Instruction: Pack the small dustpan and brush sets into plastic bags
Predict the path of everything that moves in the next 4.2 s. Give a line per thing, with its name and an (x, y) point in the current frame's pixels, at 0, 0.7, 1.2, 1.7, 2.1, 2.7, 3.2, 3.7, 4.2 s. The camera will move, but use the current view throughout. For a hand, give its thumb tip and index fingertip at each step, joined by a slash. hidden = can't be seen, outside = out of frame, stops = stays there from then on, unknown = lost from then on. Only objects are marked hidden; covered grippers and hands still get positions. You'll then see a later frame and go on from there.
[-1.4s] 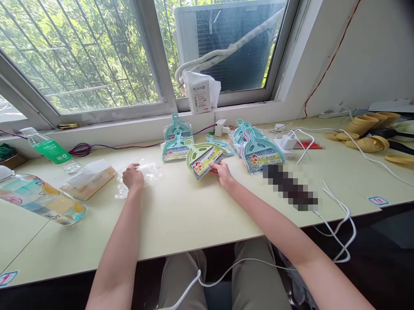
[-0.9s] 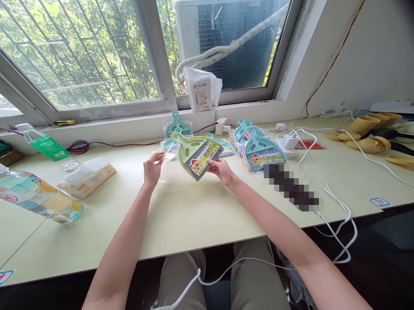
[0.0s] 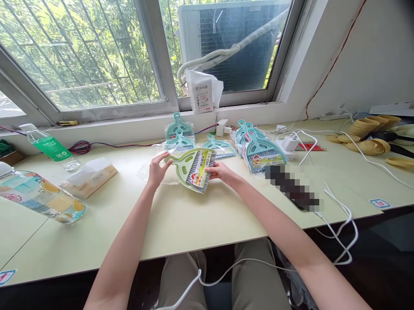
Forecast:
green dustpan and brush set: (193, 168) (195, 165) (197, 158) (201, 158) (204, 156) (200, 156) (201, 156) (201, 155) (194, 165)
clear plastic bag: (162, 164) (181, 153) (185, 146) (197, 150) (203, 151) (199, 152) (200, 151) (200, 151) (191, 162)
left hand: (172, 160)/(171, 154) (189, 161)/(194, 153) (167, 154)/(161, 151) (189, 160)/(194, 159) (195, 163)/(200, 162) (190, 165)/(177, 157) (189, 167)/(194, 154) (195, 172)/(206, 160) (192, 169)/(200, 155)
right hand: (204, 170)/(203, 168) (201, 168)/(200, 167) (204, 164)/(204, 162) (205, 162)/(205, 162) (208, 161)/(210, 162) (204, 164)/(204, 162) (205, 164)/(205, 163) (201, 166)/(202, 164) (195, 173)/(196, 171)

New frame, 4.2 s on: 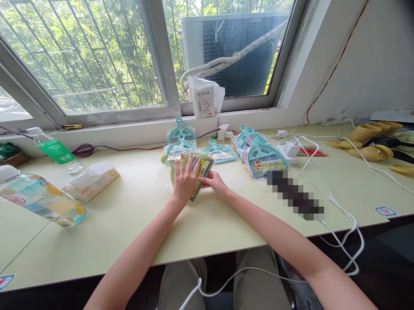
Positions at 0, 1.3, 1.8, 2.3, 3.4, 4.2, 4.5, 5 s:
green dustpan and brush set: (196, 170) (198, 169) (190, 170) (202, 159) (203, 159) (198, 164) (201, 165) (206, 159)
clear plastic bag: (193, 166) (195, 165) (189, 167) (201, 156) (203, 158) (198, 163) (201, 163) (206, 158)
left hand: (194, 173)/(202, 159) (197, 171)/(201, 162) (197, 175)/(205, 161) (196, 165)/(191, 160) (196, 168)/(196, 166) (189, 168)/(190, 168) (199, 177)/(198, 175) (195, 172)/(195, 163)
right hand: (197, 178)/(198, 176) (200, 175)/(200, 173) (197, 178)/(199, 176) (208, 167)/(208, 166) (210, 167)/(210, 167) (215, 163)/(214, 164) (217, 162)/(216, 162) (219, 164)/(222, 159)

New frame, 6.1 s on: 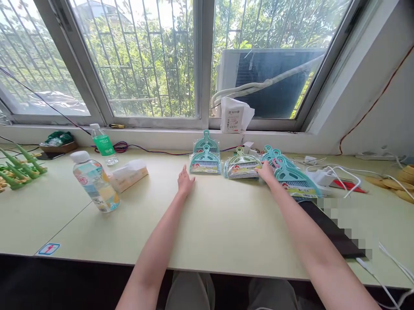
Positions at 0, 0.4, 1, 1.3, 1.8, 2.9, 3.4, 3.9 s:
teal dustpan: (205, 162) (205, 162) (206, 174) (212, 169) (219, 176) (219, 170) (222, 174) (226, 180)
teal hand brush: (205, 163) (205, 163) (207, 175) (213, 170) (219, 177) (221, 172) (223, 176) (227, 180)
colorful paper label: (205, 169) (205, 169) (210, 174) (213, 177) (218, 181) (230, 186) (231, 183) (234, 184)
clear plastic bag: (205, 161) (205, 161) (207, 174) (212, 168) (220, 177) (221, 172) (219, 176) (175, 172)
left hand: (194, 178)/(187, 165) (193, 176)/(194, 177) (205, 171)/(208, 172) (180, 171)/(183, 171) (205, 170)/(211, 173) (208, 174)/(212, 170) (204, 168)/(209, 169) (166, 169)/(160, 166)
right hand: (256, 169)/(261, 163) (252, 172)/(252, 163) (216, 187)/(211, 174) (226, 178)/(219, 175) (232, 188)/(220, 184) (233, 180)/(238, 178) (234, 178)/(237, 177) (237, 177)/(242, 175)

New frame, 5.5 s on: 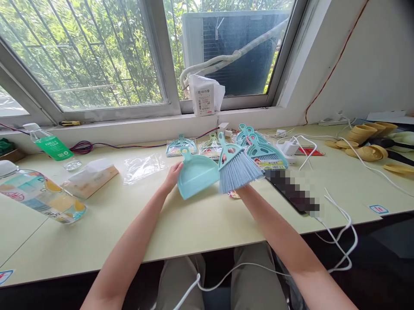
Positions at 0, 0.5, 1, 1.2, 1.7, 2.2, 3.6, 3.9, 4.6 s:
teal dustpan: (197, 175) (179, 184) (178, 180) (180, 178) (201, 185) (201, 189) (193, 173) (194, 171) (198, 169)
teal hand brush: (235, 166) (223, 185) (224, 181) (215, 174) (202, 184) (201, 188) (193, 174) (193, 172) (198, 169)
colorful paper label: (234, 195) hidden hidden hidden hidden hidden (221, 183) (225, 180) (207, 177)
left hand: (186, 161)/(190, 163) (176, 172)/(175, 172) (174, 166)/(172, 166) (178, 163)/(179, 165) (197, 171)/(200, 167) (198, 171)/(196, 173) (187, 170)/(187, 168) (188, 169)/(187, 167) (195, 167)/(193, 166)
right hand: (223, 152)/(216, 162) (222, 171)/(225, 173) (223, 167)/(224, 165) (217, 160)/(218, 158) (205, 169)/(205, 162) (203, 172)/(199, 171) (221, 177)/(222, 171) (226, 177)/(227, 167) (203, 168)/(207, 166)

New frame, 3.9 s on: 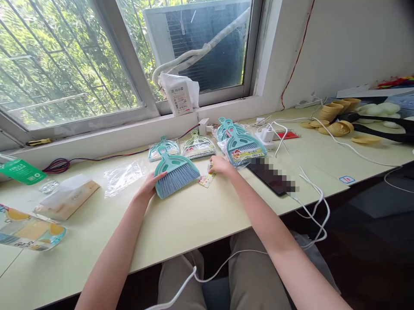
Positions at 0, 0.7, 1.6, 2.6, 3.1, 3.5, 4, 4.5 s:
teal dustpan: (175, 173) (179, 170) (175, 164) (183, 164) (182, 165) (182, 165) (179, 167) (173, 169)
teal hand brush: (175, 174) (179, 171) (175, 164) (183, 165) (182, 166) (182, 166) (179, 168) (173, 169)
colorful paper label: (207, 177) (186, 177) (184, 166) (188, 167) (187, 167) (188, 167) (187, 167) (182, 171)
clear plastic bag: (123, 177) (123, 177) (123, 177) (131, 176) (125, 189) (132, 183) (140, 174) (136, 173)
left hand: (169, 172)/(169, 171) (175, 169)/(175, 168) (175, 171)/(171, 165) (147, 177)/(151, 175) (144, 182)/(140, 173) unknown
right hand: (209, 173)/(210, 163) (183, 169)/(188, 166) (185, 163)/(193, 156) (185, 168)/(189, 165) (185, 169)/(188, 167) (184, 169)/(188, 166) (182, 170)/(185, 167) (176, 174)/(179, 172)

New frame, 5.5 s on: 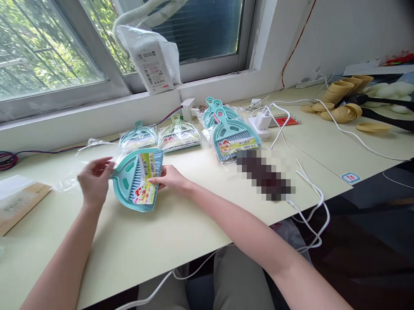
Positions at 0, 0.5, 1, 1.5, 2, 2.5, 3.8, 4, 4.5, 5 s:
teal dustpan: (136, 177) (133, 182) (141, 171) (141, 174) (145, 159) (151, 156) (153, 158) (155, 155) (148, 156) (145, 162)
teal hand brush: (136, 177) (133, 182) (141, 171) (141, 174) (146, 160) (153, 157) (155, 158) (156, 155) (151, 155) (148, 161)
colorful paper label: (145, 179) (144, 181) (153, 173) (150, 177) (156, 166) (162, 162) (160, 162) (162, 163) (160, 161) (159, 164)
clear plastic bag: (92, 164) (83, 163) (84, 156) (87, 164) (117, 151) (132, 154) (132, 162) (133, 159) (128, 159) (127, 168)
left hand: (116, 164)/(111, 157) (114, 165)/(115, 158) (113, 168)/(118, 162) (121, 170)/(119, 159) (131, 170)/(144, 164) (144, 175)/(141, 156) (147, 188)/(162, 175) (154, 188)/(162, 169) (148, 182)/(161, 162) (149, 179)/(155, 161)
right hand: (145, 183)/(149, 176) (141, 184)/(145, 177) (149, 176)/(153, 170) (144, 180)/(151, 172) (152, 168)/(158, 164) (156, 167)/(161, 163) (153, 172)/(159, 166) (155, 168)/(162, 163) (153, 169)/(160, 164) (150, 177)/(156, 173)

